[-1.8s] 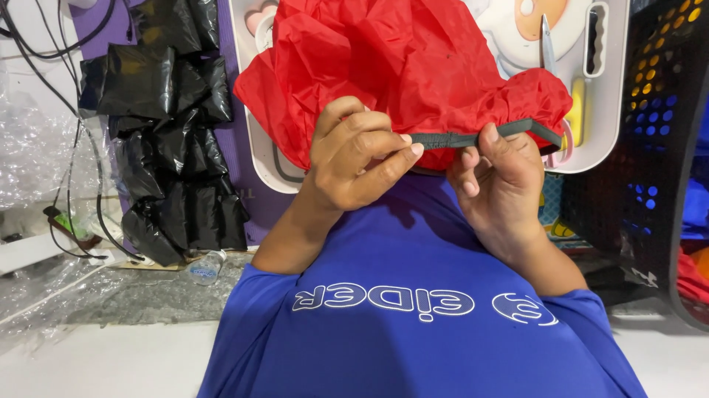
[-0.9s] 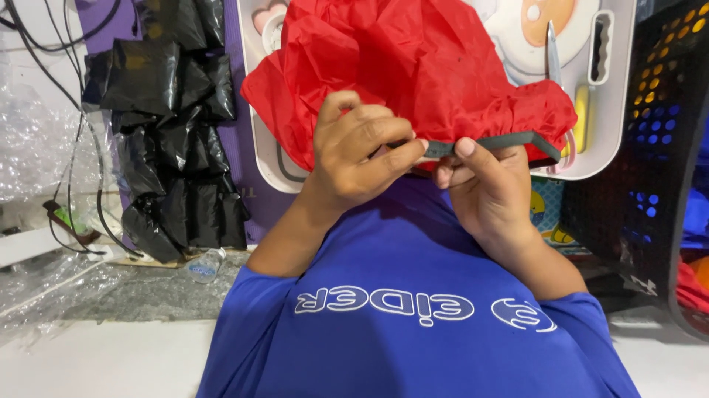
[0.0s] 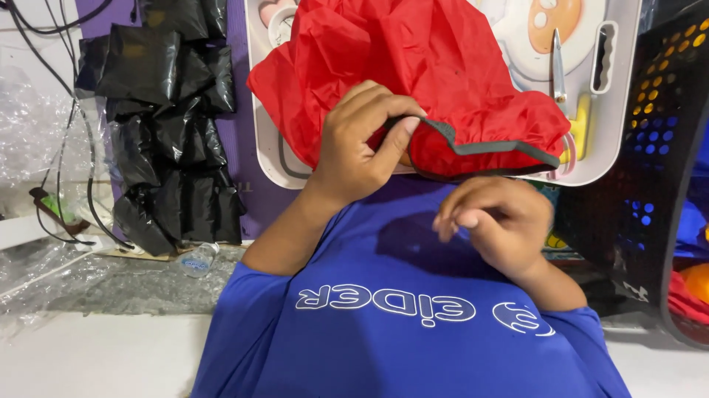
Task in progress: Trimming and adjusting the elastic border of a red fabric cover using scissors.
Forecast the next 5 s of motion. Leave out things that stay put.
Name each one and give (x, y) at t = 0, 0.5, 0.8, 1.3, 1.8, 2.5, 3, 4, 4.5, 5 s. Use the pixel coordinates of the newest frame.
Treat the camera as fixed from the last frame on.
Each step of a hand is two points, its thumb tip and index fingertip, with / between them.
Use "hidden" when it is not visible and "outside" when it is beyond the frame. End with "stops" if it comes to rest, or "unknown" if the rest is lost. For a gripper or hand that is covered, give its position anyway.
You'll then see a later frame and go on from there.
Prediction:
red fabric cover with grey elastic border: (404, 80) (401, 81) (403, 81) (404, 85) (400, 87) (397, 88) (398, 85) (390, 86) (384, 83) (383, 83)
pink-handled scissors: (561, 97) (561, 97) (561, 97) (561, 97) (561, 97) (561, 97) (561, 97) (580, 133) (519, 164) (484, 161)
left hand: (416, 116)/(423, 113) (440, 149)/(442, 134) (441, 143)/(446, 133) (441, 142)/(446, 137) (436, 147)/(438, 143) (437, 151)/(439, 147) (435, 152)/(439, 142) (431, 125)/(431, 130) (429, 125)/(442, 117) (427, 131)/(444, 119)
right hand: (455, 217)/(455, 222) (456, 143)/(469, 130) (444, 143)/(461, 125) (448, 136)/(450, 124) (446, 135)/(445, 139) (478, 133)/(471, 134) (508, 142)/(499, 134) (558, 198)/(553, 181) (488, 212)/(525, 178) (478, 205)/(507, 183)

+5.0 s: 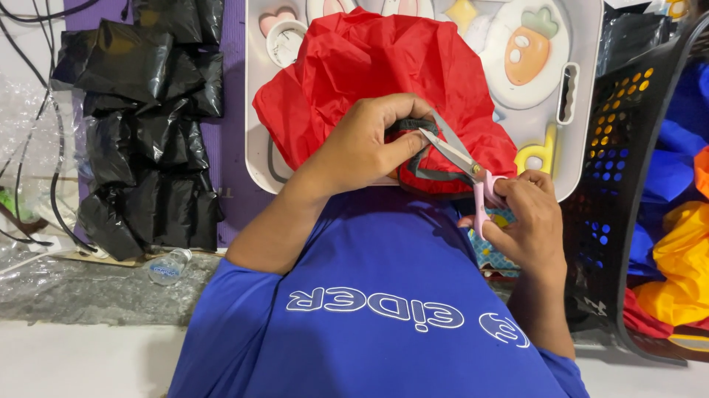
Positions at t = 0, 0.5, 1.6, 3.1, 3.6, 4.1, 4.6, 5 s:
red fabric cover with grey elastic border: (388, 91) (388, 92) (396, 90) (397, 91) (398, 92) (408, 94) stops
pink-handled scissors: (474, 171) (478, 169) (461, 173) (509, 161) (546, 139) (545, 132) (549, 124) (549, 124)
left hand: (426, 138)/(443, 128) (420, 143)/(440, 133) (431, 132)/(444, 126) (429, 133)/(435, 127) (428, 130)/(432, 127) (421, 124)/(419, 135) (415, 121)/(417, 145) (429, 160)/(424, 167)
right hand: (464, 215)/(491, 195) (492, 208)/(500, 196) (444, 222)/(471, 199) (488, 198)/(512, 185) (540, 180)/(553, 185) (547, 151)/(560, 167) (538, 137)/(546, 146) (443, 154)/(444, 165)

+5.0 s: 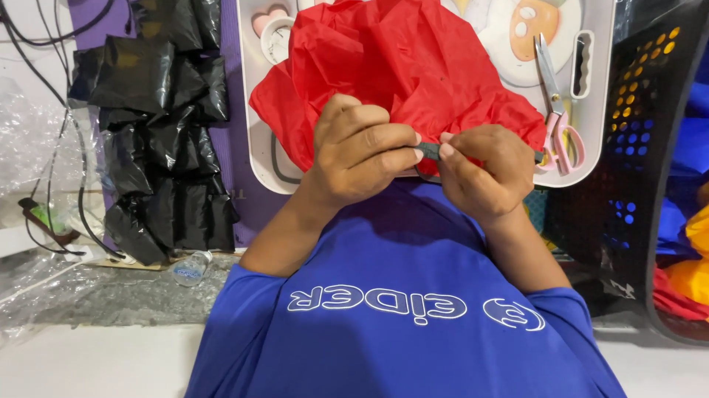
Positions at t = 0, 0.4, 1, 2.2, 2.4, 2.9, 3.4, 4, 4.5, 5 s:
red fabric cover with grey elastic border: (397, 84) (394, 85) (395, 83) (391, 80) (389, 80) (384, 80) (381, 76) (381, 68) (385, 71) (415, 79)
left hand: (419, 153)/(417, 159) (412, 147)/(408, 154) (441, 197)/(438, 181) (412, 111)/(405, 120) (418, 124)/(404, 117) (424, 133)/(413, 132) (426, 133)/(419, 131) (378, 115)/(387, 107) (385, 117)/(391, 111) (411, 140)/(402, 155)
right hand: (439, 144)/(441, 154) (440, 146)/(443, 157) (462, 125)/(466, 150) (437, 142)/(436, 135) (439, 135)/(441, 130) (441, 136)/(445, 141) (432, 140)/(442, 144) (477, 132)/(477, 136) (447, 142)/(467, 128) (480, 138)/(470, 139)

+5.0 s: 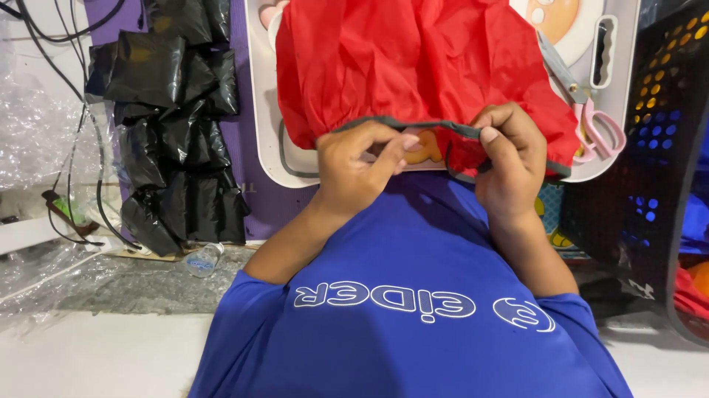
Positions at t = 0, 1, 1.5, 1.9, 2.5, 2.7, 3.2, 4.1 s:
red fabric cover with grey elastic border: (421, 72) (432, 90) (430, 89) (428, 82) (412, 71) (395, 67) (400, 64) (429, 90)
left hand: (416, 135)/(407, 151) (421, 140)/(425, 136) (416, 147)/(426, 139) (425, 139)/(430, 128) (398, 111)/(397, 118) (380, 116)/(379, 125) (351, 113)/(349, 124) (386, 108)/(406, 119)
right hand: (489, 133)/(480, 133) (461, 125)/(461, 119) (450, 128)/(448, 124) (448, 141)/(455, 113) (479, 119)/(475, 128) (504, 125)/(499, 131) (508, 135)/(517, 140) (437, 123)/(444, 114)

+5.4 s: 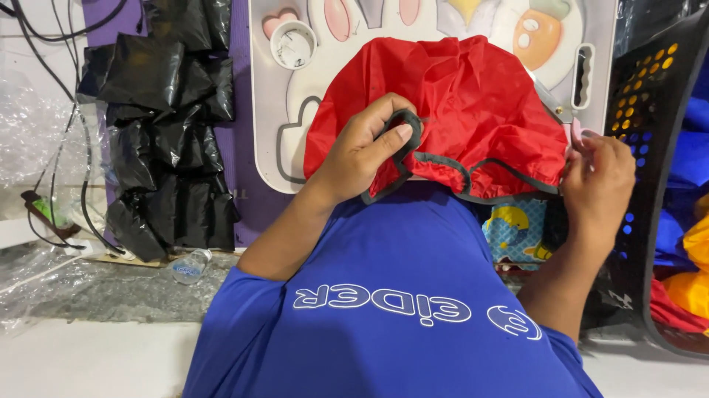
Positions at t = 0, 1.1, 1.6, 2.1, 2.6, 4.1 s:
red fabric cover with grey elastic border: (438, 113) (434, 108) (425, 104) (423, 101) stops
pink-handled scissors: (565, 117) (632, 128) (491, 161) (461, 159) (458, 152) (472, 157)
left hand: (410, 127)/(414, 132) (412, 120)/(418, 122) (409, 113)/(425, 110) (413, 118)/(425, 118) (416, 127)/(424, 123) (409, 117)/(419, 116)
right hand: (577, 156)/(583, 144) (581, 194)/(595, 173) (466, 216)/(486, 182) (446, 217)/(473, 174) (443, 200)/(472, 168) (452, 207)/(484, 177)

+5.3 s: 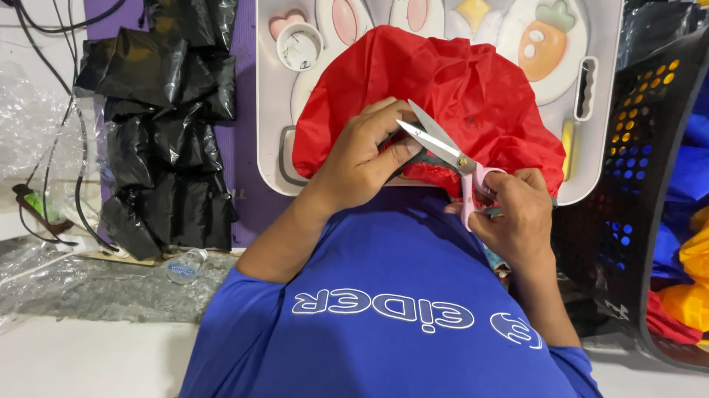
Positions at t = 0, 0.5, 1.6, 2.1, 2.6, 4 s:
pink-handled scissors: (464, 165) (492, 162) (494, 159) (465, 171) (479, 167) (482, 159)
left hand: (425, 141)/(426, 143) (418, 135)/(427, 136) (421, 127)/(417, 120) (424, 128)/(424, 127) (425, 127)/(427, 135) (411, 126)/(416, 124)
right hand: (459, 201)/(481, 183) (462, 214)/(494, 183) (458, 211)/(502, 191) (456, 217)/(485, 199) (459, 210)/(484, 196) (458, 209)/(489, 190)

